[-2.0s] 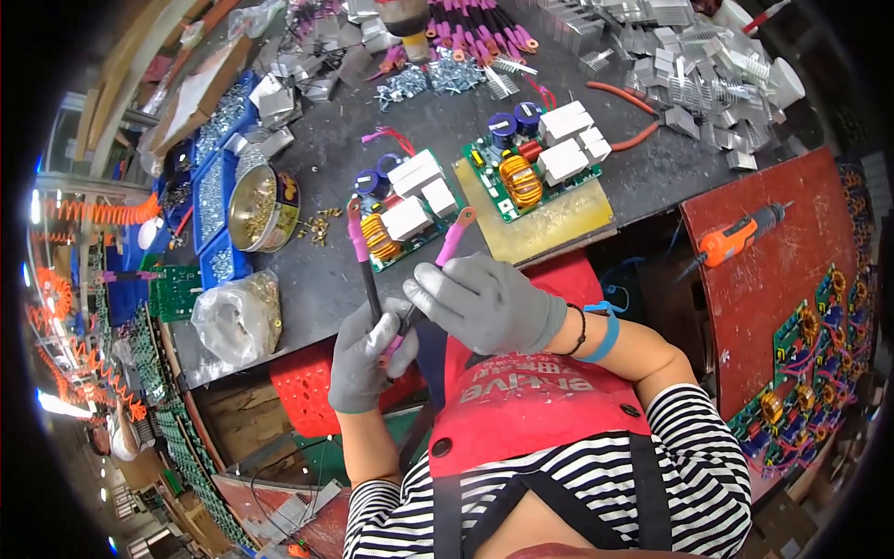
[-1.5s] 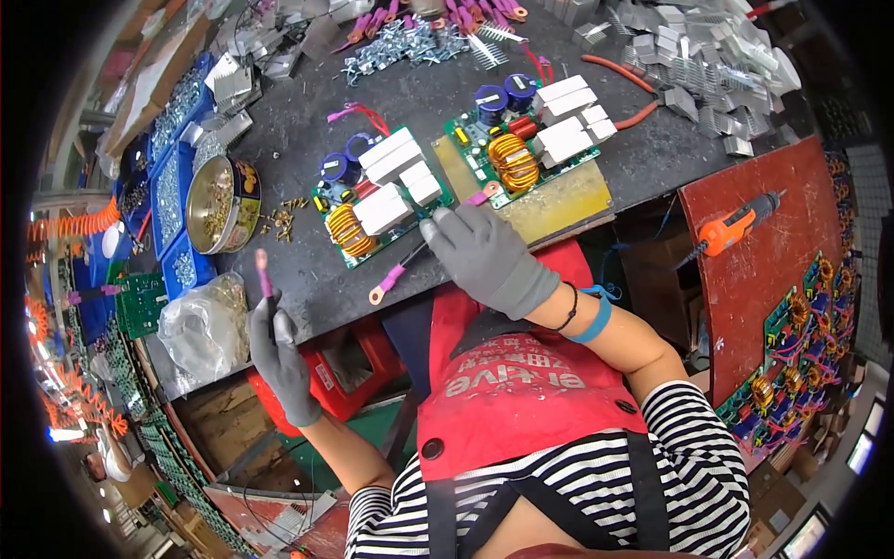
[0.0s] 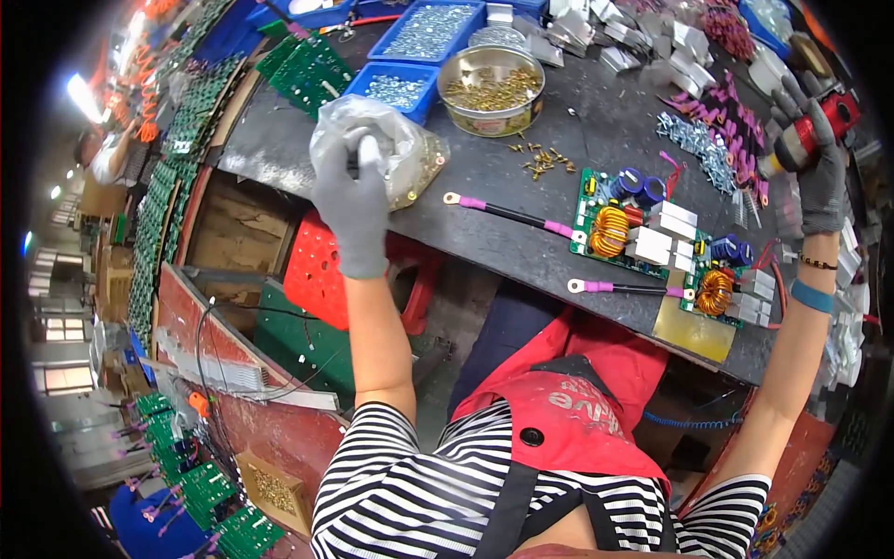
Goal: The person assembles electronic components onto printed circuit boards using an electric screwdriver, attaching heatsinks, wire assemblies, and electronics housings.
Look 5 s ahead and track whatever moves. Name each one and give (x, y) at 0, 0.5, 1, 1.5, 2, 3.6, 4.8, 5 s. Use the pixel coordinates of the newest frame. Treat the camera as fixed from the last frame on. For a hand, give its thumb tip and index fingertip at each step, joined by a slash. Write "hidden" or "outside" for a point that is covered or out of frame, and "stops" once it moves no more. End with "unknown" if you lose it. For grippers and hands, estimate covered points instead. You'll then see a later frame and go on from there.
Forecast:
red power screwdriver: (812, 134) (807, 241) (811, 245) (816, 250) (762, 288) (683, 157) (654, 164) (651, 159)
black cable with pink ends: (514, 215) (514, 215) (514, 215) (514, 215) (514, 215) (506, 225) (500, 228) (498, 232)
left hand: (376, 144)/(372, 124) (426, 135)/(423, 123) (395, 124)/(389, 116) (575, 302)/(583, 291) (587, 338)/(600, 331) (550, 236)/(558, 222) (553, 236)/(563, 229) (552, 237)/(562, 229)
right hand: (820, 114)/(801, 87) (847, 219)/(805, 152) unknown

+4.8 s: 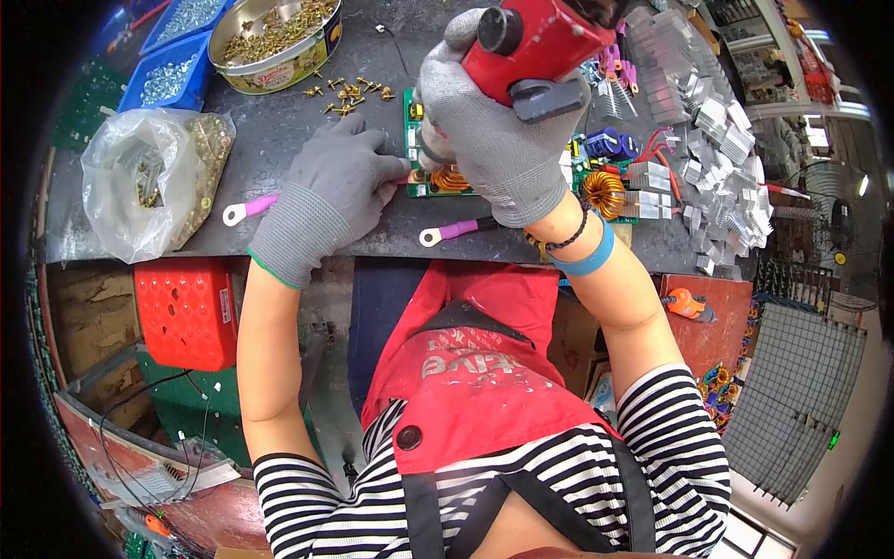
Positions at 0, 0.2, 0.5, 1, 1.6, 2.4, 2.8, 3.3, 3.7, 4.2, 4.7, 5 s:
red power screwdriver: (510, 63) (506, 58) (502, 59) (579, 63) (748, 266) (732, 261) (728, 226) (719, 199) (699, 172) (691, 169) (688, 171) (683, 174)
black cable with pink ends: (321, 193) (321, 199) (317, 190) (331, 170) stops
black cable with pink ends: (500, 221) (500, 221) (500, 221) (500, 221) (500, 221) (500, 221) (519, 214) (499, 188) (496, 196) (495, 202) stops
left hand: (390, 182)/(400, 169) (389, 183)/(399, 169) (381, 182)/(396, 169) (334, 217)/(328, 175) (515, 312)/(522, 288) (547, 303)/(560, 304) (539, 245)/(544, 215) (518, 200)/(530, 183) (505, 208)/(549, 192) (507, 215)/(546, 195) unknown
right hand: (422, 74)/(457, 52) (416, 73)/(446, 58) (424, 81)/(424, 51) (546, 14)/outside (733, 279)/(720, 194) (689, 285)/(696, 258) (718, 207)/(715, 192) (715, 162)/(735, 142) (724, 149)/(710, 114) (667, 148)/(672, 138) (646, 161)/(659, 147) (641, 165)/(654, 147)

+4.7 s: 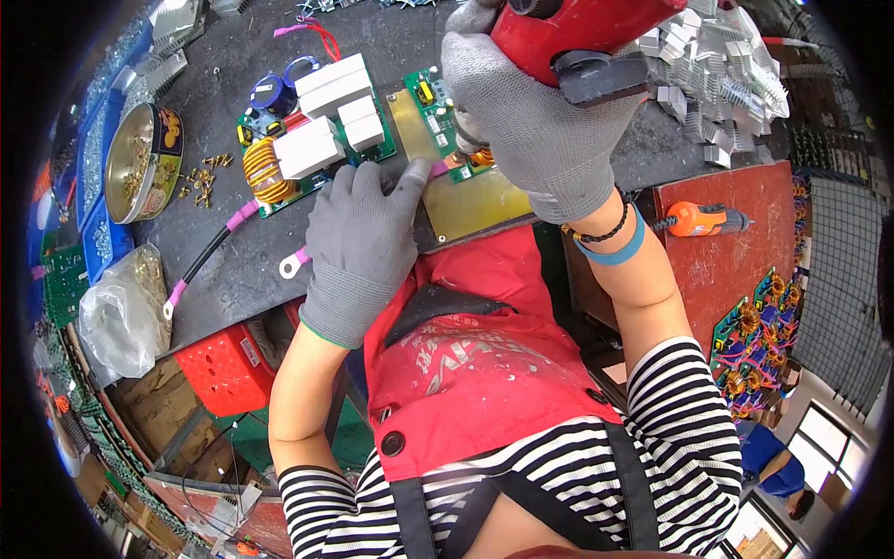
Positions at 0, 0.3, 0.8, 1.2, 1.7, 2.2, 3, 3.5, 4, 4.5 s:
red power screwdriver: (545, 42) (544, 52) (539, 49) (543, 36) (485, 37) outside (224, 44) (158, 37) (174, 106) (162, 130)
black cable with pink ends: (205, 254) (205, 254) (205, 254) (205, 254) (221, 242) (193, 245) (164, 297) (173, 272) (210, 253) (210, 254)
right hand: (464, 69)/(447, 42) (466, 77)/(449, 45) (465, 50)/outside (500, 51)/outside (434, 51)/outside (355, 6)/outside (142, 81)/outside unknown

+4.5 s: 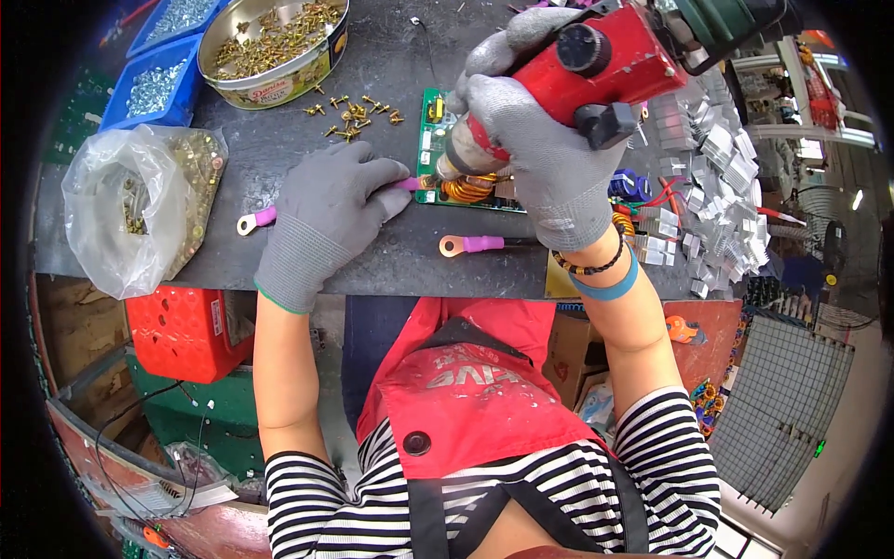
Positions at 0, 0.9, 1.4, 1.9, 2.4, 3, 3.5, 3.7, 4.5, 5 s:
red power screwdriver: (559, 87) (536, 76) (561, 105) (566, 111) (533, 120) (529, 118) (546, 114) (570, 83) (553, 87) (552, 96)
black cable with pink ends: (331, 198) (329, 199) (328, 199) (334, 203) (337, 193) (334, 194) (333, 185) (343, 187) (417, 236) (417, 236)
left hand: (402, 193)/(395, 175) (399, 195)/(395, 175) (401, 194)/(396, 174) (414, 198)/(415, 161) (415, 195)/(410, 159) (404, 196)/(409, 171) (402, 193)/(407, 168) (402, 191)/(415, 150) (571, 166)/(588, 123) (539, 191)/(570, 126)
right hand: (472, 84)/(505, 43) (496, 96)/(521, 21) (497, 101)/(539, 38) (486, 67)/(538, 29) (660, 111)/(537, 21) (483, 73)/(513, 49) (530, 70)/(549, 37) (481, 78)/(516, 53) (484, 76)/(507, 43) (456, 98)/(505, 42)

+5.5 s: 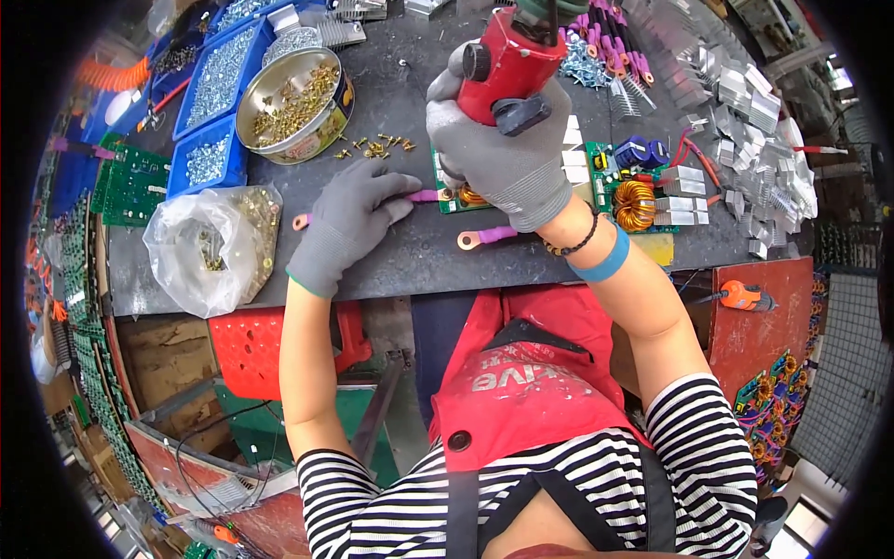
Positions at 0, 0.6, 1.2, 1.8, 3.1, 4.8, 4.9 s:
red power screwdriver: (500, 84) (516, 84) (534, 80) (541, 83) hidden (714, 48) (714, 48)
black cable with pink ends: (370, 204) (371, 206) (370, 206) (369, 204) (406, 33) (344, 166) (344, 166)
black cable with pink ends: (524, 231) (524, 231) (524, 231) (524, 231) (550, 233) (529, 137) (529, 137)
green circuit board with coil: (503, 168) (503, 168) (503, 168) (503, 168) (551, 169) (494, 174) (494, 174)
left hand: (409, 210)/(412, 187) (409, 211)/(418, 189) (411, 213)/(419, 190) (413, 211)/(422, 190) (543, 113)/(509, 84) (395, 113)/(416, 71) (389, 104)/(415, 70)
right hand: (432, 103)/(456, 62) (438, 99)/(451, 64) (445, 100)/(446, 67) (444, 108)/(438, 72) (551, 261)/(599, 211) (648, 253)/(607, 154) (648, 250)/(605, 153)

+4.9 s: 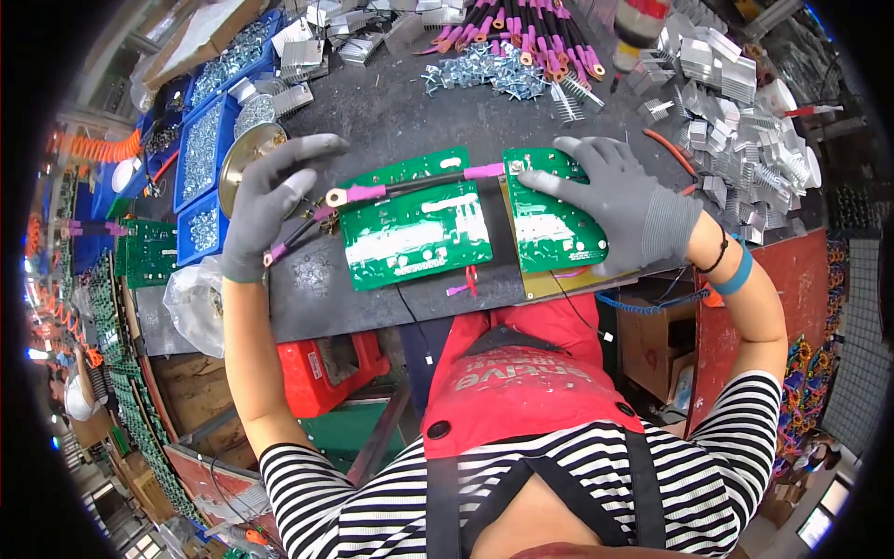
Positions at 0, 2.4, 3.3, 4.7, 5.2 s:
red power screwdriver: (637, 25) outside (481, 103) (622, 156) (638, 164)
green circuit board with coil: (559, 208) (533, 205) stops
left hand: (314, 181)/(336, 140) (186, 162)/(188, 172) (412, 260)/(430, 257) (498, 288)/(528, 296) (502, 290)/(537, 297)
right hand: (600, 263)/(526, 177) (507, 29)/(519, 10) (523, 195)/(499, 143) (590, 220)/(538, 167) (601, 191)/(556, 133)

